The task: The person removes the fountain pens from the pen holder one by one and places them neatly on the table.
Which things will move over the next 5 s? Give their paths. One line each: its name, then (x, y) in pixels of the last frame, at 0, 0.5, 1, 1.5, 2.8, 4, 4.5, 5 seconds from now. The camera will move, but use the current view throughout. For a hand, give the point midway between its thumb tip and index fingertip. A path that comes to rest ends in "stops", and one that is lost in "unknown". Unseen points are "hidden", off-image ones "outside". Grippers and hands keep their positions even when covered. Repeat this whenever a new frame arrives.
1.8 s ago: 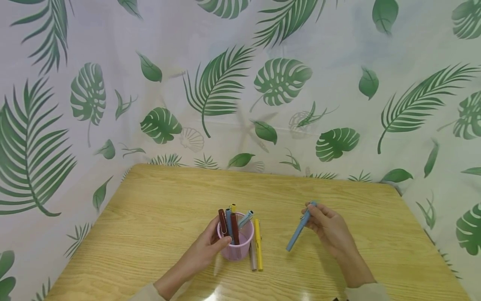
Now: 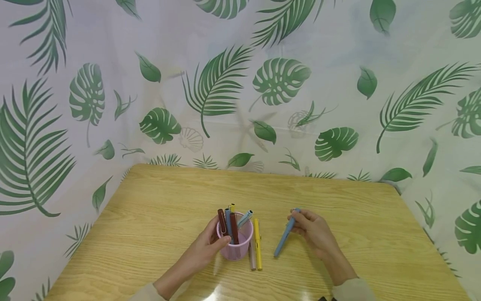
steel-blue fountain pen: (286, 233) (282, 236) (275, 240) (270, 242) (264, 243) stops
pale blue fountain pen: (243, 222) (243, 222) (243, 222) (243, 222) (243, 222) (246, 222) (259, 216) (271, 211)
right hand: (294, 209) (289, 210) (282, 213) (276, 214) (265, 213) (256, 209) (275, 201) (289, 197)

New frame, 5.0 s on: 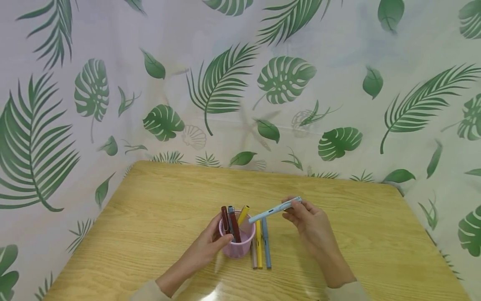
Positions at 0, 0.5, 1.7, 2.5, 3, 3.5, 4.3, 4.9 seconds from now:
pale blue fountain pen: (274, 210) (299, 211) (313, 219) (303, 226) (297, 229) (293, 232) (284, 238) (281, 241)
right hand: (293, 196) (314, 193) (322, 201) (309, 205) (303, 208) (300, 209) (291, 213) (287, 216)

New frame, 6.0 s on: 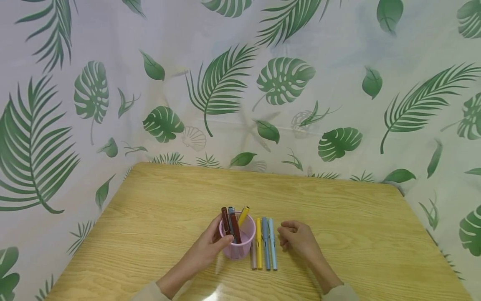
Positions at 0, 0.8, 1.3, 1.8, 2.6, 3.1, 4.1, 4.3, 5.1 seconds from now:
yellow fountain pen: (243, 217) (243, 217) (243, 217) (242, 218) (247, 219) (251, 219) (286, 209) (294, 210) (315, 218)
right hand: (284, 221) (270, 214) (256, 208) (247, 209) (250, 211) (262, 207) (302, 194) (308, 193) (324, 199)

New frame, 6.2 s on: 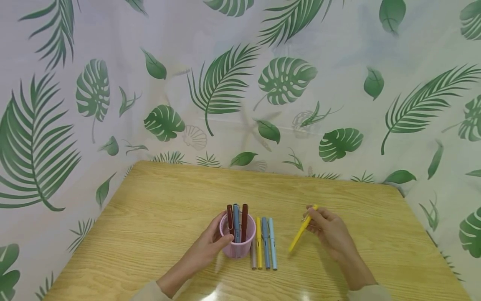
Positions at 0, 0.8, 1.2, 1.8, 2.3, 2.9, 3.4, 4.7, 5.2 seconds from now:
yellow fountain pen: (303, 228) (289, 237) (286, 242) (285, 244) (284, 244) (282, 245) (278, 253) stops
right hand: (309, 208) (295, 212) (291, 215) (287, 216) (285, 218) (285, 218) (286, 217) (250, 204) (247, 207)

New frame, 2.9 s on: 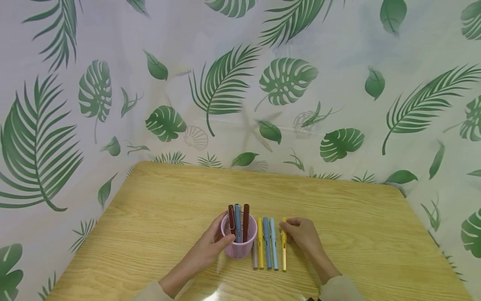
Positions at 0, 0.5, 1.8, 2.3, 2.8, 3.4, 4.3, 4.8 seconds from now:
dark red fountain pen: (246, 223) (246, 223) (246, 223) (245, 224) (248, 225) (256, 216) (290, 207) (322, 213)
right hand: (286, 218) (287, 217) (251, 204) (249, 207) (259, 212) (273, 204) (306, 194) (332, 194)

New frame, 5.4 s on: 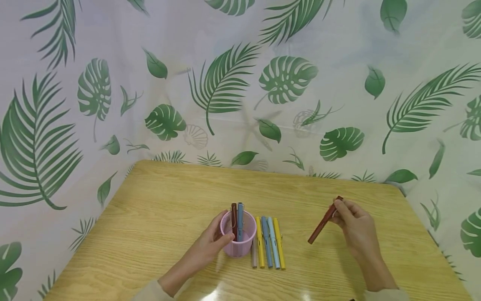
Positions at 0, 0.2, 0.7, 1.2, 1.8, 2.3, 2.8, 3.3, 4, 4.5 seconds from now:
dark red fountain pen: (325, 221) (320, 223) (307, 228) (301, 233) (295, 238) (292, 239) (290, 241) (289, 242) (285, 242) (285, 242)
right hand: (333, 199) (327, 200) (313, 203) (305, 208) (300, 211) (297, 212) (293, 214) (292, 215) (291, 215) (291, 208)

